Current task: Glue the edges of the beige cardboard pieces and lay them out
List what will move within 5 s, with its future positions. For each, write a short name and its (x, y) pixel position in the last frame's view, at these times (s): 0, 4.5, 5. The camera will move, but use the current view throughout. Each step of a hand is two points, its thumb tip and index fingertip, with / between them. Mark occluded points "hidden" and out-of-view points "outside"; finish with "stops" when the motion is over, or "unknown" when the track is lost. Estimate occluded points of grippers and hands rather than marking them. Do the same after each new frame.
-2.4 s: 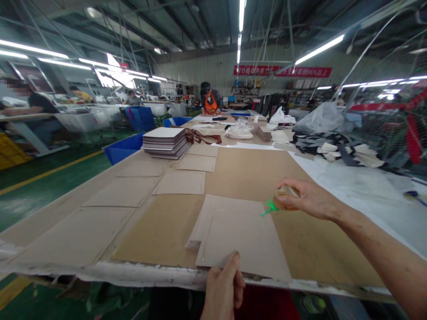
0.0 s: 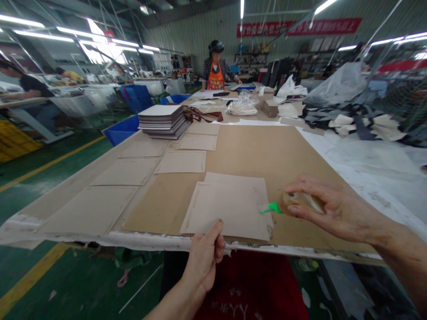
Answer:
beige cardboard piece: (225, 210) (171, 201) (168, 199)
left hand: (222, 221)/(222, 245) (171, 221)/(174, 219) (168, 225)/(179, 214)

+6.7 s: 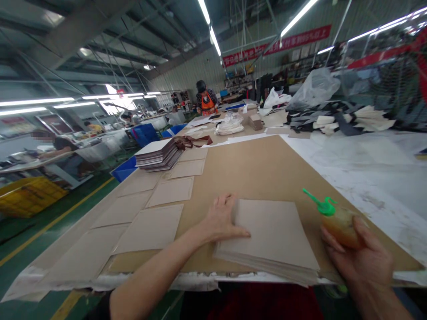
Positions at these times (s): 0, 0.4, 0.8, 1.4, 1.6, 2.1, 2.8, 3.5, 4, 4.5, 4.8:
glue bottle with green nozzle: (342, 226) (335, 225) (335, 224) (329, 223) (331, 223) (333, 224) (344, 226) (330, 226) (276, 220) (242, 225) (229, 234)
beige cardboard piece: (267, 231) (266, 229) (265, 230) (258, 236) (256, 234) (257, 210) (236, 247) (248, 249) (265, 244) stops
left hand: (251, 237)/(239, 196) (252, 239)/(251, 201) (252, 242)/(248, 202) (243, 225)/(236, 207) (242, 213)/(235, 205) (240, 191)/(233, 190) (226, 263)/(226, 259) (243, 268)/(260, 305) (262, 261)/(279, 276) (265, 262)/(276, 274) (265, 265)/(277, 279)
right hand: (350, 221)/(353, 218) (346, 221)/(336, 213) (346, 220)/(335, 212) (340, 219)/(330, 210) (340, 219)/(331, 211) (342, 219)/(334, 210) (356, 222)/(353, 221) (343, 223)/(338, 216) (274, 223)/(277, 206) (241, 224)/(239, 215) (227, 233)/(225, 226)

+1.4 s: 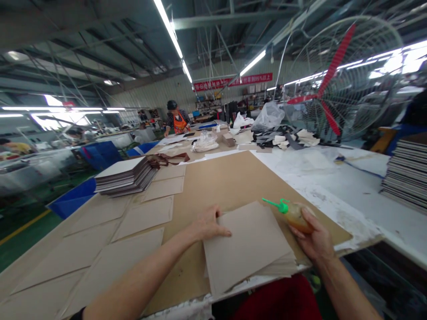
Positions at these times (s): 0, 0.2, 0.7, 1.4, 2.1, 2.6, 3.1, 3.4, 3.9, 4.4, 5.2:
glue bottle with green nozzle: (297, 216) (298, 216) (299, 216) (306, 216) (298, 217) (260, 221) (233, 232) (223, 242) (217, 246) (218, 245) (221, 237)
beige cardboard piece: (246, 244) (244, 242) (242, 218) (228, 259) (238, 259) (253, 250) (254, 249) (255, 251) (255, 254) (256, 253) (255, 249)
left hand: (231, 235)/(222, 218) (229, 223)/(221, 218) (225, 202)/(219, 202) (222, 275)/(221, 273) (238, 278)/(258, 310) (254, 264)/(269, 274) (256, 265)/(267, 273) (256, 268)/(268, 277) (257, 267)/(268, 288) (256, 266)/(267, 276) (254, 261)/(269, 275)
right hand: (303, 211)/(295, 206) (303, 211)/(296, 206) (304, 211)/(298, 206) (312, 211)/(311, 210) (305, 213)/(301, 209) (259, 223)/(259, 209) (232, 230)/(228, 223) (222, 241)/(218, 236) (213, 244)/(210, 239) (214, 241)/(211, 235) (216, 236)/(215, 231)

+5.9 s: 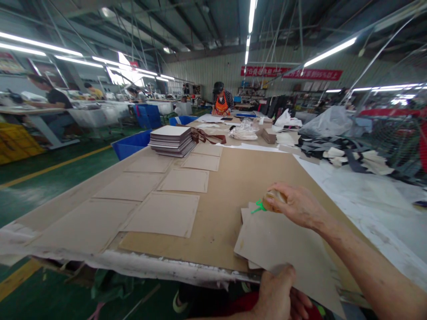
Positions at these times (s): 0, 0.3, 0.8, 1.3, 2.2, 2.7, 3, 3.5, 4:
glue bottle with green nozzle: (272, 201) (272, 200) (308, 205) (344, 219) (357, 231) (361, 236) (397, 287) (405, 290) outside
beige cardboard piece: (286, 252) (285, 251) (282, 247) (279, 246) stops
left hand: (294, 264)/(306, 286) (294, 262)/(306, 286) (293, 263)/(303, 286) (293, 264)/(305, 294) (295, 267)/(303, 295) (295, 268)/(304, 298) stops
right hand: (267, 197)/(268, 196) (267, 195)/(267, 193) (302, 202)/(303, 200) (341, 214)/(339, 216) (354, 228)/(349, 224) (355, 232)/(350, 226) (388, 278)/(374, 265) (404, 288)/(388, 273) outside/(418, 317)

